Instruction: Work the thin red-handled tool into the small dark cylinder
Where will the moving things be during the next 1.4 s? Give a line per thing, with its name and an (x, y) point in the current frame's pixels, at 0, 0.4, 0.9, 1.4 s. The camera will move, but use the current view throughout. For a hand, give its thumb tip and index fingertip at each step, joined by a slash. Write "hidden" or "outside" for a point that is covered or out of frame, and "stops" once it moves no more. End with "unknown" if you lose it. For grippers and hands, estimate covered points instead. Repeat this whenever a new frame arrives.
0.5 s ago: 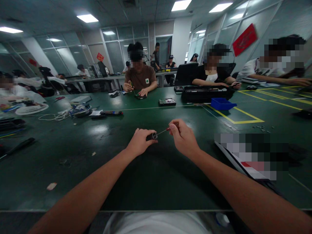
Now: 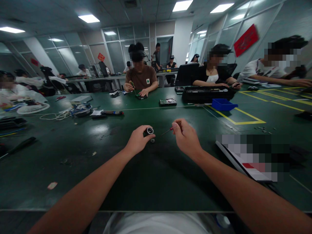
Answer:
small dark cylinder: (148, 131) (143, 129) (148, 140) (140, 128)
left hand: (154, 135)/(153, 129) (149, 128)/(148, 128) (151, 141)/(151, 139) (145, 129)/(145, 128)

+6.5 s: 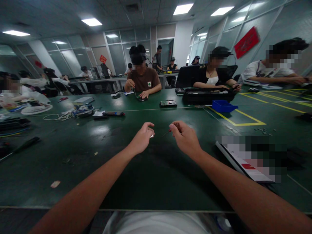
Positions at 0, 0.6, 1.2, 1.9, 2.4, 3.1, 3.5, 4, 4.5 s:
thin red-handled screwdriver: (170, 131) (166, 132) stops
left hand: (152, 133)/(154, 127) (155, 141)/(156, 132) (156, 141)/(158, 134) (157, 142)/(158, 135) (155, 140)/(156, 132) stops

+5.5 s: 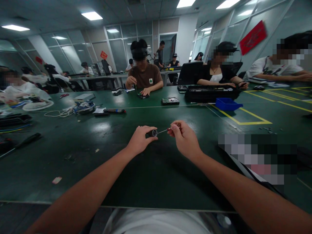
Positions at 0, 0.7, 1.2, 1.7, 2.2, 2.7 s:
small dark cylinder: (152, 134) (153, 136) (153, 136) (152, 134) (152, 140) (153, 147)
small metal ring: hidden hidden hidden (159, 145) (159, 145) (159, 153)
left hand: (157, 138)/(158, 129) (158, 140)/(158, 132) (158, 140)/(158, 132) (157, 138)/(157, 131) (159, 144)/(160, 139) (160, 153)/(159, 150)

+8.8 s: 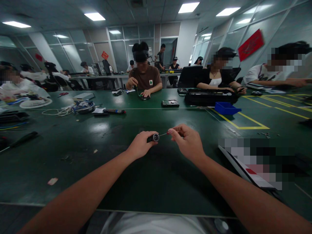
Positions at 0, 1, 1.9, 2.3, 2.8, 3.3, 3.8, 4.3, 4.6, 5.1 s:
right hand: (170, 130)/(170, 133) (172, 130)/(169, 127) (176, 124)/(174, 127) (172, 129)/(171, 130) (175, 128)/(169, 127) (177, 123)/(175, 127) (175, 124)/(173, 128) stops

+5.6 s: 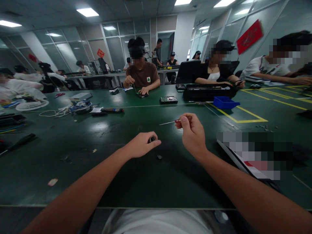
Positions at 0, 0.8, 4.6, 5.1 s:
thin red-handled screwdriver: (175, 122) (173, 124) (170, 126) (168, 130)
small dark cylinder: (152, 140) (154, 154) hidden hidden
left hand: (160, 141)/(158, 141) (157, 161)/(162, 157) unknown
right hand: (183, 116)/(180, 118) (180, 118)/(177, 120) (176, 119)/(174, 122) (170, 122)/(168, 125)

